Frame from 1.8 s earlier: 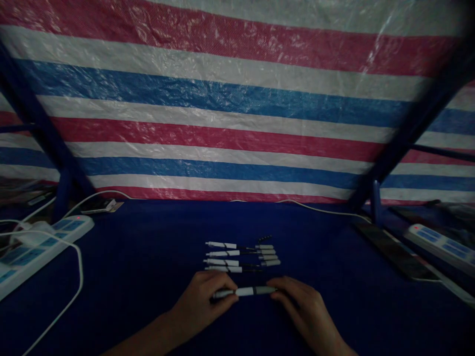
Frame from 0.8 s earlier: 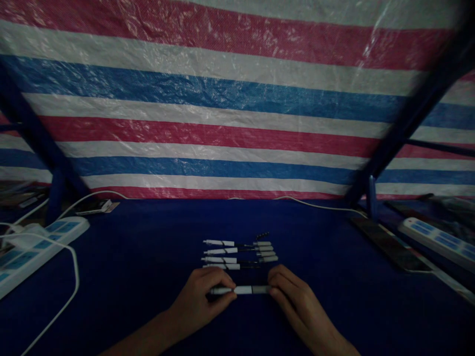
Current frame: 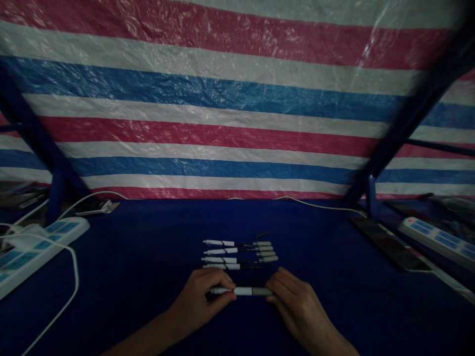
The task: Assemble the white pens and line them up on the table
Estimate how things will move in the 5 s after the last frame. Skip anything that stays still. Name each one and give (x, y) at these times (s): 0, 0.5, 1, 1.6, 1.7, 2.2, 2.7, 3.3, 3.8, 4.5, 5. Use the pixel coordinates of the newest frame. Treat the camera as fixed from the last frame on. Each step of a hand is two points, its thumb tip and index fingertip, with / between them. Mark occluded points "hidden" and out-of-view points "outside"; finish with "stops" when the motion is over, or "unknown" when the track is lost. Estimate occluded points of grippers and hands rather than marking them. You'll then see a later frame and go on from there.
white pen: (241, 291) (240, 291) (236, 278) (239, 281) (239, 281) (235, 274) (235, 274) (237, 283) (238, 284) (239, 288) (239, 279)
small metal pen tip: hidden hidden hidden hidden hidden (275, 261) (265, 270) (267, 278) (270, 280) (269, 283) hidden
left hand: (233, 293)/(233, 296) (234, 298)/(235, 293) (225, 280)/(230, 277) (229, 282)/(238, 278) (229, 282)/(238, 278) (223, 275)/(232, 275) (225, 276)/(232, 273) (229, 285)/(236, 283) (230, 287)/(236, 284) (233, 291)/(238, 287) (231, 284)/(236, 277)
right hand: (269, 291)/(264, 298) (268, 291)/(262, 287) (244, 177)/(226, 121) (270, 234)/(264, 231) (272, 231)/(267, 230) (272, 263)/(276, 261) (264, 270)/(264, 270) (270, 278)/(267, 281) (266, 284)/(264, 283) (271, 282)/(268, 292) (268, 276)/(264, 281)

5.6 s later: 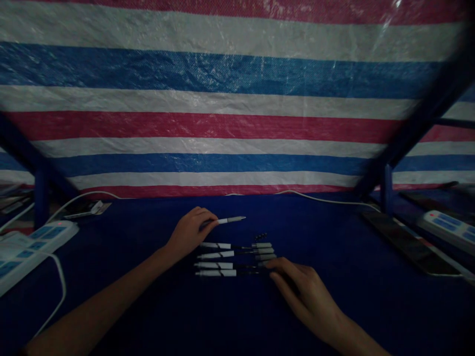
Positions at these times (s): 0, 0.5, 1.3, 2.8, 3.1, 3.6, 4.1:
white pen: (225, 273) (225, 273) (225, 273) (223, 277) (229, 283) (234, 293) (233, 300)
grey pen grip: (266, 264) (266, 264) (270, 262) (271, 268) (264, 273) (258, 292) (257, 295)
left hand: (217, 222)/(218, 223) (218, 223)/(222, 221) (209, 281)/(216, 274) (209, 280)/(220, 278) (214, 287)/(225, 286) (216, 299)/(225, 297) (218, 306)/(222, 304)
right hand: (274, 274)/(267, 274) (279, 261)/(273, 263) (285, 270)/(274, 265) (283, 271)/(279, 272) (275, 275)/(272, 276) (267, 294)/(262, 293) (264, 298)/(268, 308)

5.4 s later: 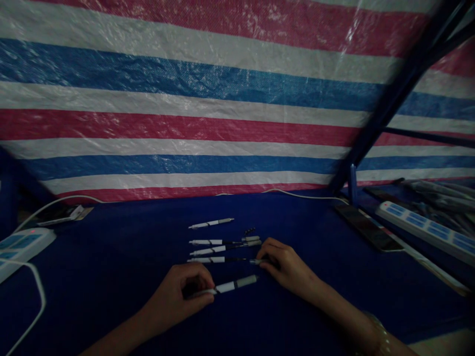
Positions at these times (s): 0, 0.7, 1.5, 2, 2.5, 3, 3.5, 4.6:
grey pen grip: (246, 281) (246, 279) (245, 287) (249, 288) (250, 284) (249, 285) (247, 289) (247, 291)
right hand: (266, 263)/(259, 264) (260, 268)/(257, 268) (253, 284)/(257, 295) (254, 289)/(259, 297) (254, 298)/(250, 285) (258, 286)/(256, 283) (255, 287)/(255, 294) (252, 290)/(263, 308)

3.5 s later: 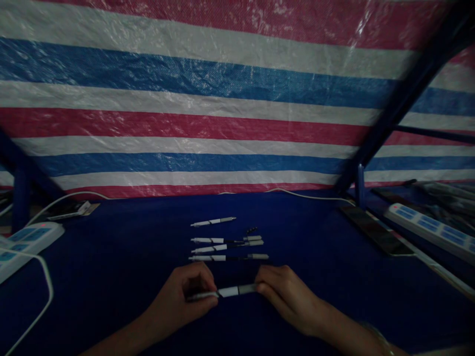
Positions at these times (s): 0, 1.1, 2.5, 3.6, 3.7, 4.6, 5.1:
white pen: (226, 292) (228, 292) (224, 282) (227, 289) (227, 286) (215, 242) (214, 221)
grey pen grip: (248, 289) (248, 291) (243, 279) (247, 286) (247, 283) (231, 239) (226, 217)
left hand: (216, 297)/(213, 295) (217, 295)/(218, 297) (214, 285)/(209, 287) (216, 291)/(209, 293) (215, 291)/(208, 293) (203, 246)/(211, 241) (208, 226)/(208, 226)
right hand: (256, 288)/(255, 294) (252, 290)/(264, 309) (263, 277)/(262, 278) (260, 277)/(262, 296) (258, 282)/(257, 287) (263, 267)/(256, 277) (267, 256)/(263, 274)

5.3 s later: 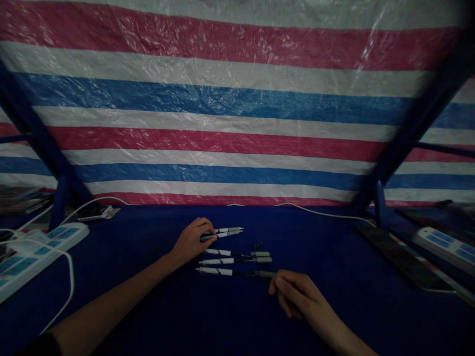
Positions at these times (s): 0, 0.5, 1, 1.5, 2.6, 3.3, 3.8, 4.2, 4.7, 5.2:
white pen: (223, 272) (223, 272) (223, 272) (225, 275) (231, 283) (234, 291) (236, 294) stops
grey pen grip: (266, 274) (266, 274) (266, 274) (267, 272) (261, 279) (257, 289) (258, 292) stops
left hand: (215, 236)/(216, 236) (213, 233)/(215, 232) (206, 275)/(215, 267) (210, 275)/(217, 275) (216, 284)/(223, 284) (220, 290)/(218, 297) (222, 295)/(217, 303) stops
right hand: (274, 274)/(270, 295) (273, 273)/(270, 295) (279, 273)/(273, 267) (281, 275)/(273, 277) (273, 281)/(265, 279) (268, 291)/(262, 291) (266, 286)/(266, 303) (265, 289)/(266, 303) (265, 296)/(259, 284) (264, 295)/(264, 304)

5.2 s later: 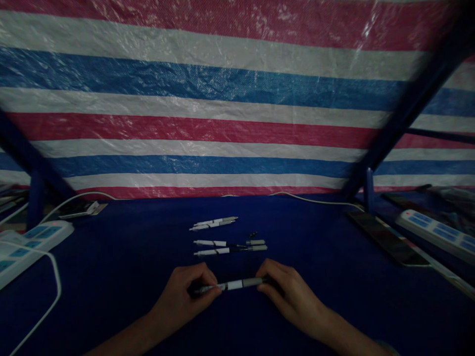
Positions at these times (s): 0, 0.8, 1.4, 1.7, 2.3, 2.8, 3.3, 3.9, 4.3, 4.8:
white pen: (232, 285) (235, 286) (231, 268) (230, 271) (227, 271) (228, 276) (228, 279) (230, 282) stops
grey pen grip: (252, 282) (256, 285) (249, 265) (250, 268) (246, 268) (247, 272) (248, 275) (250, 278) stops
small metal pen tip: hidden hidden hidden hidden (263, 266) (262, 271) (262, 275) (262, 276) (263, 276) hidden
left hand: (218, 287)/(213, 294) (222, 289)/(218, 294) (216, 269)/(214, 275) (217, 271)/(215, 277) (213, 270)/(210, 278) (215, 273)/(212, 282) (216, 277)/(210, 288) (218, 280)/(211, 289) stops
right hand: (260, 282)/(260, 289) (260, 287)/(276, 304) (264, 230)/(258, 229) (259, 231)/(254, 232) (263, 268)/(264, 266) (262, 273)/(261, 272) (262, 276)/(262, 277) (261, 273)/(264, 284) (261, 276)/(266, 286) (262, 277)/(268, 290)

